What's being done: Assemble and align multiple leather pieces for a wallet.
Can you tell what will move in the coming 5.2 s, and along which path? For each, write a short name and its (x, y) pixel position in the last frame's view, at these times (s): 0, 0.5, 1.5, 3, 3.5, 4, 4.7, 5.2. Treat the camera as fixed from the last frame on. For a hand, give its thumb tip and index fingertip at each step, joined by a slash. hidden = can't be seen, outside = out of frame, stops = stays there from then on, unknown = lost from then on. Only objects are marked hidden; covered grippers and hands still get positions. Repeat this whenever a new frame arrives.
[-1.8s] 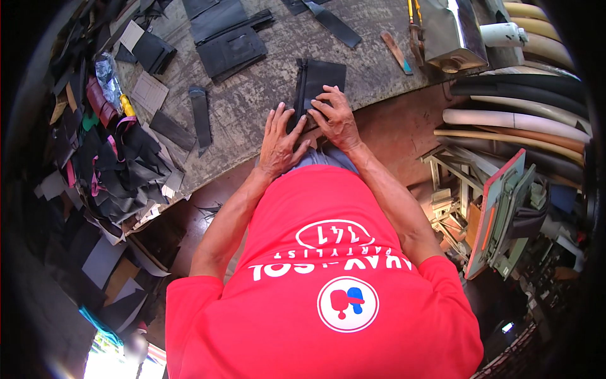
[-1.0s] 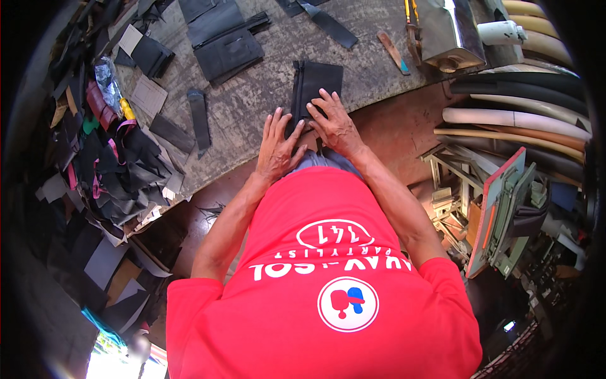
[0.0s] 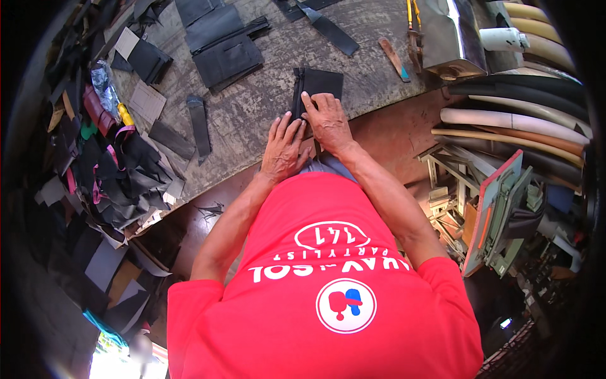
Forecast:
black leather panel with attached zipper: (317, 92) (318, 92) (322, 103) (276, 93) stops
black leather panel with window cutout: (196, 9) (196, 9) (196, 9) (196, 9) (196, 9) outside (205, 15) (285, 136)
left hand: (309, 149)/(304, 123) (286, 103)/(297, 84) (309, 74)/(308, 68) (266, 110)/(241, 108) (264, 117)/(247, 107) (220, 8)/(200, 5) (187, 41)/(190, 23) (283, 139)/(282, 126)
right hand: (305, 116)/(305, 96) (303, 119)/(307, 90) (304, 151)/(305, 122) (299, 120)/(285, 105) (321, 116)/(309, 98) (329, 99)/(323, 83) (250, 25)/(235, 5) (319, 119)/(319, 114)

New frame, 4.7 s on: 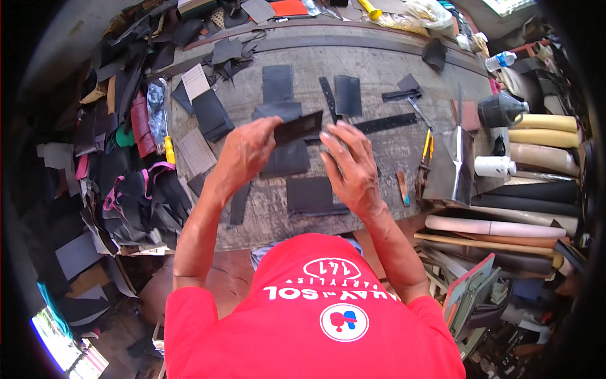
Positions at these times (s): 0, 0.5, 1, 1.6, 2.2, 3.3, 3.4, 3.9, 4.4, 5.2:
black leather panel with attached zipper: (311, 195) (311, 195) (311, 195) (311, 195) (311, 195) (311, 195) (311, 195) (311, 195) (311, 195) (323, 192)
black leather panel with window cutout: (298, 128) (326, 243) (335, 254) (319, 255) (308, 224) (310, 223) (310, 223) (310, 223) (309, 223) (348, 206)
left hand: (270, 136)/(278, 121) (318, 241)/(319, 231) (324, 256)/(330, 250) (307, 249)/(308, 244) (296, 210)/(293, 208) (297, 210)/(293, 207) (297, 210)/(293, 207) (297, 210)/(294, 207) (296, 209)/(293, 206) (319, 215)/(323, 207)
right hand: (328, 156)/(327, 138) (348, 237)/(349, 232) (401, 258)/(403, 255) (345, 256)/(345, 246) (329, 218)/(330, 215) (327, 213)/(329, 215) (327, 213)/(329, 215) (327, 213)/(329, 215) (325, 218)/(328, 207) (328, 226)/(333, 205)

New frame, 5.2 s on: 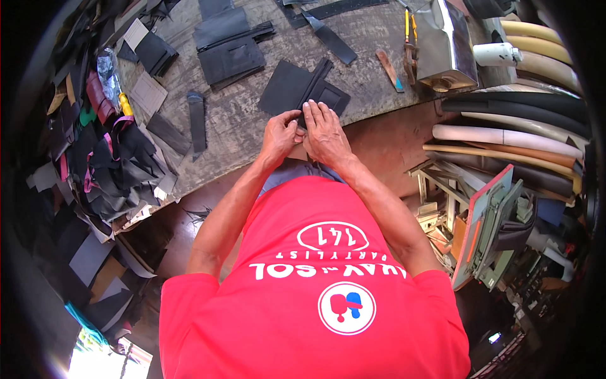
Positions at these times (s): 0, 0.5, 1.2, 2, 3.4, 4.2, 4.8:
left hand: (295, 120)/(300, 111) (306, 133)/(307, 115) unknown
right hand: (310, 132)/(309, 105) (322, 113)/(316, 101) (314, 121)/(313, 107) (318, 116)/(315, 102) (307, 125)/(306, 113) (312, 122)/(307, 111) (313, 123)/(307, 112)

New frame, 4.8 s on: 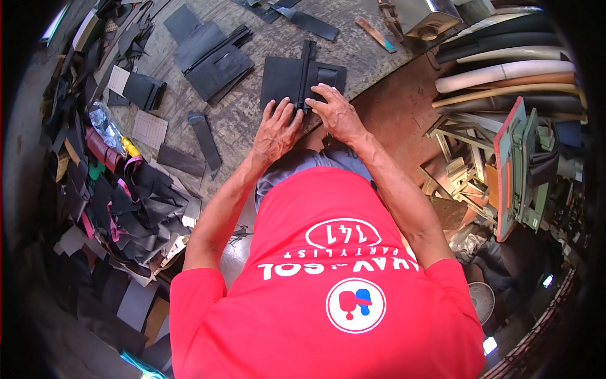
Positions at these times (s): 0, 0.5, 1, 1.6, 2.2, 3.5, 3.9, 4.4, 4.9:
black leather panel with window cutout: (327, 81) (327, 81) (327, 83) (325, 83) (325, 85) (330, 82) (328, 79) (324, 99) (309, 100)
left hand: (299, 127)/(303, 111) (302, 128)/(304, 111) (300, 133)/(305, 115) (300, 136)/(306, 117) (301, 134)/(302, 112) (315, 140)/(311, 117) (312, 135)/(309, 112) (277, 117)/(265, 111) (258, 87)/(256, 86)
right hand: (318, 108)/(310, 100) (318, 111)/(310, 101) (324, 118)/(311, 104) (321, 119)/(308, 108) (321, 126)/(311, 108) (314, 101)/(313, 78) (322, 102)/(311, 85) (330, 91)/(327, 62) (326, 87)/(324, 70)

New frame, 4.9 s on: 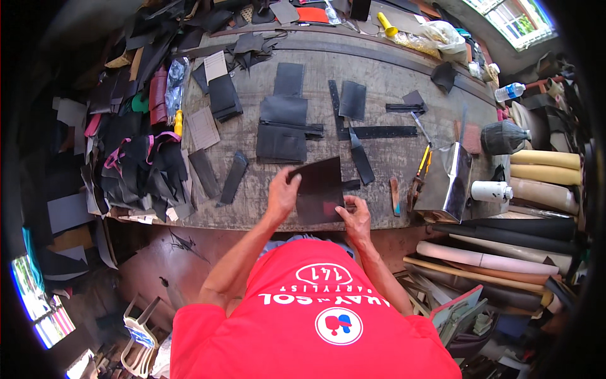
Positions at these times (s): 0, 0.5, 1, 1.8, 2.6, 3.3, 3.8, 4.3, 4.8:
black leather panel with attached zipper: (319, 177) (293, 117) (282, 113) stops
black leather panel with window cutout: (320, 208) (286, 150) (279, 142) stops
black zipper strip: (405, 108) (405, 108) (409, 110) (305, 197) (292, 188) stops
plain black leather panel: (353, 99) (353, 99) (353, 99) (353, 99) (334, 133) (308, 217) (295, 208) (308, 206) (302, 205)
left hand: (298, 175)/(296, 171) (284, 110)/(283, 96) (317, 124)/(320, 116) (281, 202)/(281, 200) (270, 191)/(271, 185) (300, 206)/(302, 199) (302, 192)/(302, 187) (313, 192)/(312, 188) (314, 191)/(310, 188)
right hand: (337, 208)/(346, 196) (360, 159)/(363, 154) (399, 115)/(400, 112) (340, 144)/(342, 135) (352, 145)/(353, 130) (318, 226)/(323, 213) (321, 209)/(318, 193) (327, 206)/(325, 194) (316, 204)/(324, 195)

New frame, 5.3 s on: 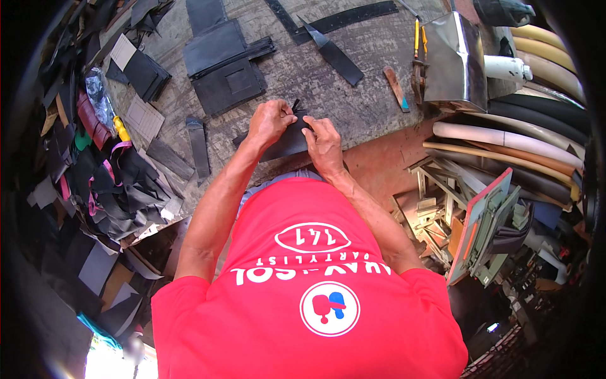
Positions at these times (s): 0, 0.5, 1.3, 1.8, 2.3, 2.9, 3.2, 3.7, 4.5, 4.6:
black zipper strip: (268, 126) (267, 126) (267, 127) (293, 139) (294, 120) (294, 121) (293, 121) (289, 124) stops
plain black leather panel: (288, 139) (286, 139) (291, 139) (316, 127) (315, 119) (312, 119) (311, 121) stops
left hand: (295, 117)/(288, 116) (294, 115)/(287, 115) (295, 113)/(286, 113) (296, 108)/(294, 111) (293, 124)/(299, 113) (290, 130)/(302, 113) (291, 134)/(302, 116) (285, 142)/(295, 125) stops
right hand: (307, 130)/(307, 119) (305, 130)/(305, 117) (305, 130)/(304, 114) (303, 159)/(306, 118) (326, 117)/(319, 104) (317, 121)/(312, 110) (314, 126)/(309, 115) (307, 137)/(303, 122) (303, 142)/(301, 121) (302, 142)/(300, 120)

